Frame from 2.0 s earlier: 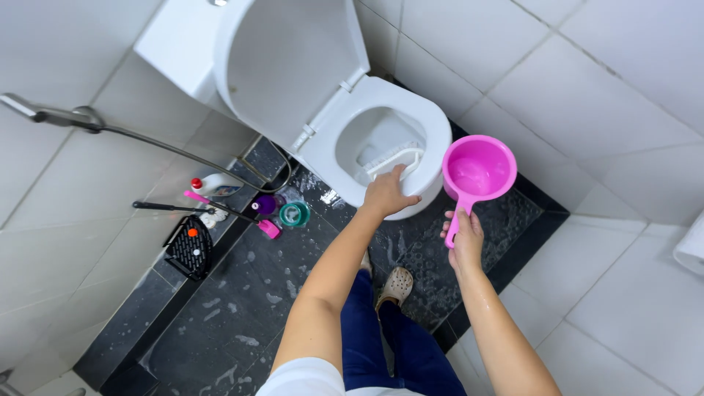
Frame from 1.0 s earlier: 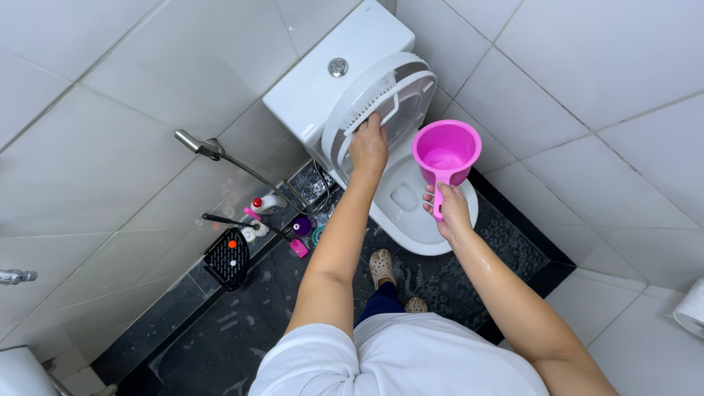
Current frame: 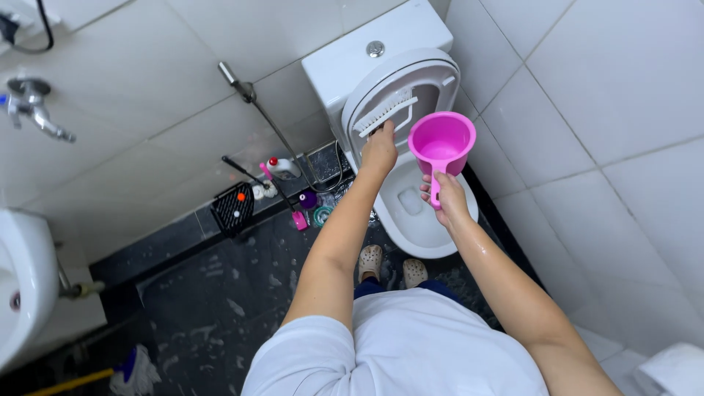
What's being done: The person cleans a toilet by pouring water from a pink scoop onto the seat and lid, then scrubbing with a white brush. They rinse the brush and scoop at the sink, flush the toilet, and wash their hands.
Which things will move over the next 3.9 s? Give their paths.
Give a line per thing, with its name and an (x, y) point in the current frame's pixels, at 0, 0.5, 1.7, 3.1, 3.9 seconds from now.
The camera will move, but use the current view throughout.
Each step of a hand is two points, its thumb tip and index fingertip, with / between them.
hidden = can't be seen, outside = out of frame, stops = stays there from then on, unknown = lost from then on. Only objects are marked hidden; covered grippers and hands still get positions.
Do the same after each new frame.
pink water scoop: (441, 145) (343, 153) outside outside outside
white scrub brush: (385, 113) (289, 160) outside outside (24, 347)
left hand: (392, 135)/(390, 129) (300, 183)/(298, 175) outside outside outside
right hand: (438, 169)/(433, 168) (351, 179)/(349, 180) (45, 393)/outside outside outside

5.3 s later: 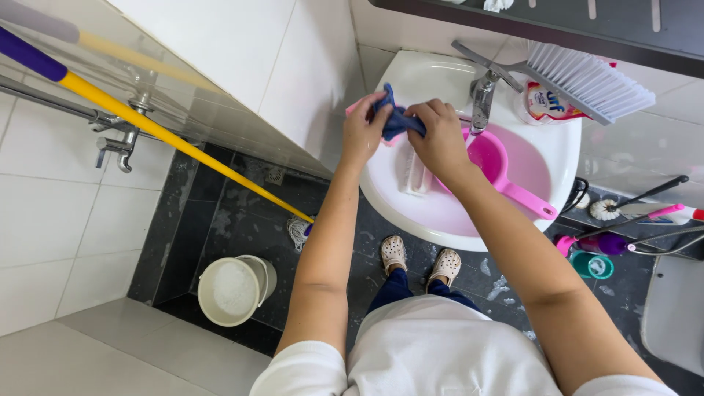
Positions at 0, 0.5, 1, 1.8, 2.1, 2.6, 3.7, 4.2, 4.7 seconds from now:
blue striped cloth: (394, 116) (381, 93) (403, 101) stops
left hand: (389, 106)/(384, 94) (377, 111)/(377, 90) (458, 149)/(462, 145) (468, 146)/(483, 144) (499, 138)/(506, 138) (466, 149)/(465, 142) (460, 145)/(465, 139) (457, 133)/(466, 130) (475, 135)/(488, 132)
right hand: (411, 131)/(408, 115) (392, 126)/(385, 104) (467, 147)/(463, 141) (504, 155)/(491, 151) (512, 154)/(507, 142) (515, 159)/(536, 141) (475, 152)/(473, 148) (482, 140)/(480, 137) (502, 150)/(492, 143)

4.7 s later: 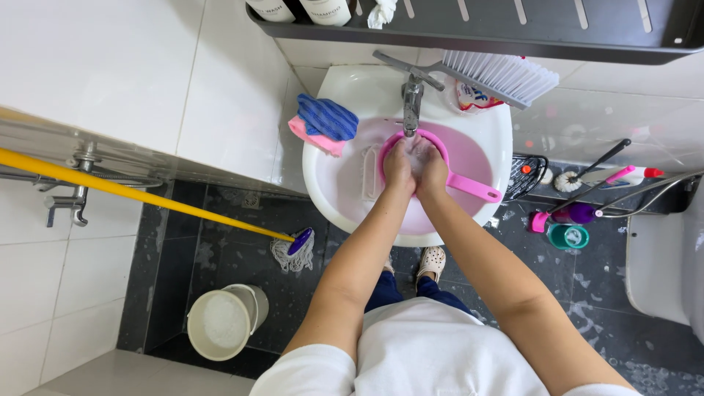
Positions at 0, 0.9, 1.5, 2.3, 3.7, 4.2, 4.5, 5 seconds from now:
pink water scoop: (418, 163) (418, 163) (414, 163) (407, 163) (417, 168) (412, 164) (404, 158) (407, 157)
white scrub brush: (370, 173) (370, 173) (370, 173) (370, 173) (370, 173) (381, 205) (309, 202) (309, 202)
left hand: (402, 140)/(414, 135) (402, 143)/(405, 132) (395, 142)/(395, 135) (378, 159)/(377, 141) (385, 184)/(374, 168) (378, 182)/(377, 168) (378, 175)/(375, 165) (386, 178)/(374, 161)
right hand: (431, 149)/(421, 143) (417, 135)/(413, 134) (436, 111)/(435, 97) (425, 115)/(420, 91) (436, 196)/(425, 178) (435, 189)/(425, 180) (424, 186)/(420, 177) (422, 191)/(417, 179)

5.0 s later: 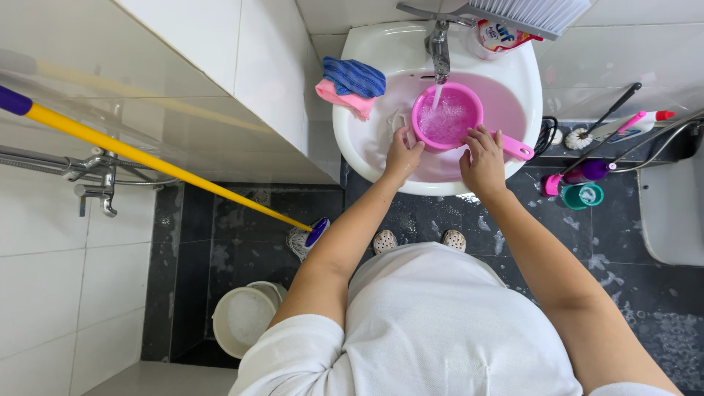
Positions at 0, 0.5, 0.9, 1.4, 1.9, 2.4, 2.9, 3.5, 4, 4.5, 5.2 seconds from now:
pink water scoop: (449, 118) (446, 116) (442, 123) (441, 125) (441, 119) (446, 118) (449, 118) (633, 172) outside outside outside
white scrub brush: (396, 128) (396, 128) (396, 128) (396, 128) (396, 128) (427, 125) (465, 125) outside outside outside outside
chrome faucet handle: (438, 43) (438, 43) (438, 43) (438, 43) (433, 37) (445, 28) (445, 28) (445, 28) (445, 28) hidden hidden
left hand: (424, 143)/(409, 127) (418, 132)/(409, 118) (412, 110)/(411, 104) (404, 129)/(400, 120) (402, 143)/(397, 125) (407, 138)/(399, 124) (399, 129)/(393, 118) (526, 151)/(520, 131) outside outside outside
right hand: (467, 152)/(461, 139) (473, 99)/(471, 90) (460, 57)/(461, 34) (453, 54)/(463, 24) (445, 44)/(451, 39) (466, 139)/(479, 131) (458, 155)/(458, 151) (621, 227)/(617, 217) outside outside outside

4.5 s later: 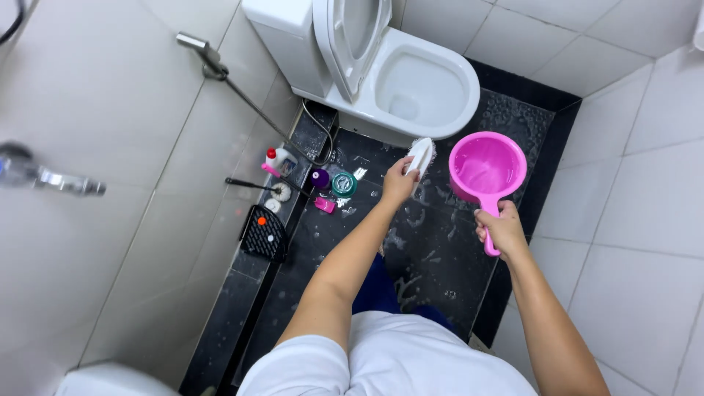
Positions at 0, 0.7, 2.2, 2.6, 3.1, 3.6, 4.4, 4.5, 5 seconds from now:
pink water scoop: (487, 172) (406, 53) (482, 104) (492, 97) (491, 85) (484, 66) (435, 32) (433, 33) (458, 59)
white scrub brush: (419, 160) (372, 5) (459, 60) (473, 43) (477, 32) (471, 6) outside outside outside
left hand: (416, 173)/(413, 159) (375, 75)/(374, 74) (452, 123)/(455, 115) (447, 113)/(445, 106) (454, 101)/(457, 94) (444, 85)/(447, 75) (389, 70)/(386, 61) (387, 73)/(386, 64) (386, 64)/(382, 56)
right hand: (476, 212)/(488, 207) (406, 82)/(416, 76) (479, 120)/(487, 123) (488, 110)/(497, 114) (486, 99)/(497, 99) (479, 83)/(488, 85) (433, 54)/(442, 54) (431, 54)/(441, 52) (456, 77)/(464, 79)

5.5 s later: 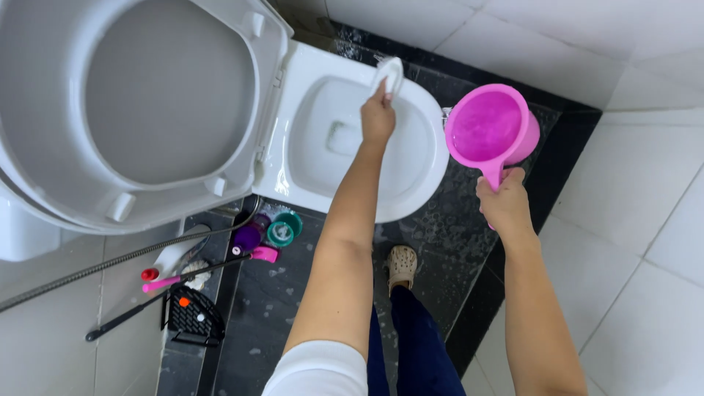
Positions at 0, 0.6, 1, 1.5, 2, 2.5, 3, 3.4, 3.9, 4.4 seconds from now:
pink water scoop: (491, 130) (479, 168) (477, 154) (489, 88) (523, 127) (398, 260) (246, 368) outside outside outside
white scrub brush: (387, 79) (404, 166) (418, 154) (437, 119) (424, 123) (336, 263) outside outside outside outside
left hand: (387, 94)/(386, 78) (406, 175)/(402, 161) (425, 154)/(420, 135) (439, 120)/(429, 98) (419, 134)/(413, 105) (347, 282)/(335, 262) outside outside outside outside
right hand: (481, 179)/(498, 179) (468, 217)/(491, 205) (453, 218)/(479, 205) (460, 188)/(485, 162) (472, 209)/(504, 183) (400, 292)/(397, 288) outside/(276, 387) outside outside outside

